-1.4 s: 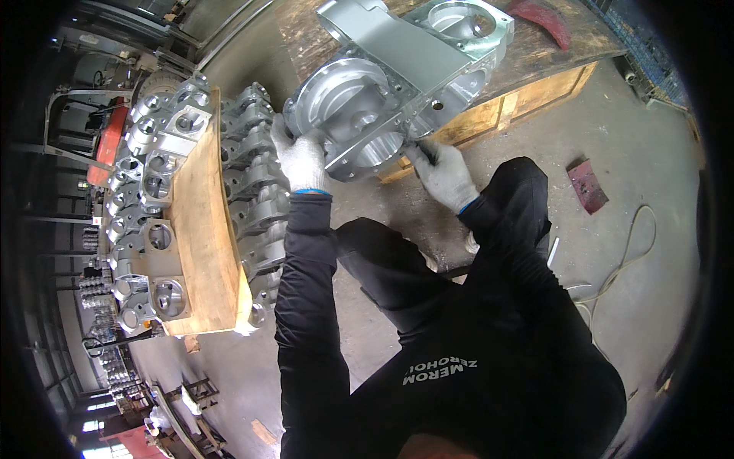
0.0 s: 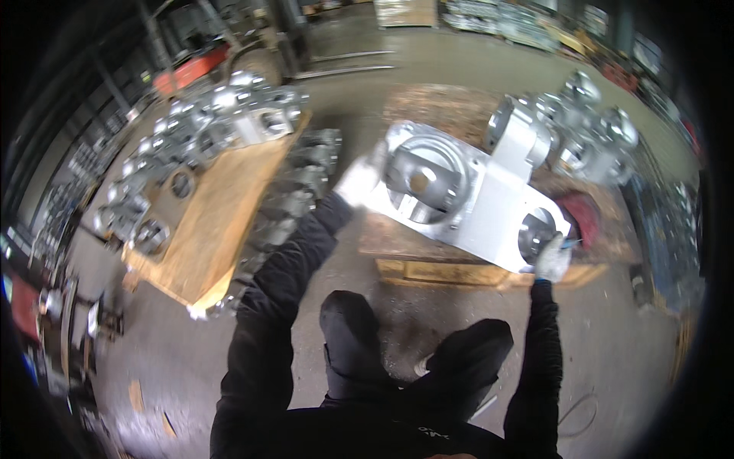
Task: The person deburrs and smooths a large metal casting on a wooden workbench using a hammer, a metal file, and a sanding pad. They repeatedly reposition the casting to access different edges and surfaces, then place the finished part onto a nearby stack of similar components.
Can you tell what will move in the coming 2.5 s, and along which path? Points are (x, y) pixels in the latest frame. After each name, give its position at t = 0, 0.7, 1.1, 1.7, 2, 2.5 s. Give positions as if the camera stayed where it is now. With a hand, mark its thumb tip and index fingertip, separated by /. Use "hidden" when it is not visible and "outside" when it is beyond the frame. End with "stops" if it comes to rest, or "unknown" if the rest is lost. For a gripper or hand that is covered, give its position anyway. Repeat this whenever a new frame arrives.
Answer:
large silver metal casting: (487, 197) (457, 210) (460, 214) (465, 216) stops
small thin metal deburring tool: (569, 243) (546, 243) (508, 270) (493, 267) (481, 250) (539, 242)
left hand: (382, 147)/(387, 169) (342, 215)/(347, 209) (369, 192)/(362, 173) (486, 139)/(474, 131) (487, 141)/(476, 132) (483, 135)/(472, 126)
right hand: (561, 229)/(563, 236) (540, 230)/(542, 227) (503, 264)/(512, 264) (490, 259)/(492, 266) (478, 241)/(477, 251) (534, 243)/(532, 246)

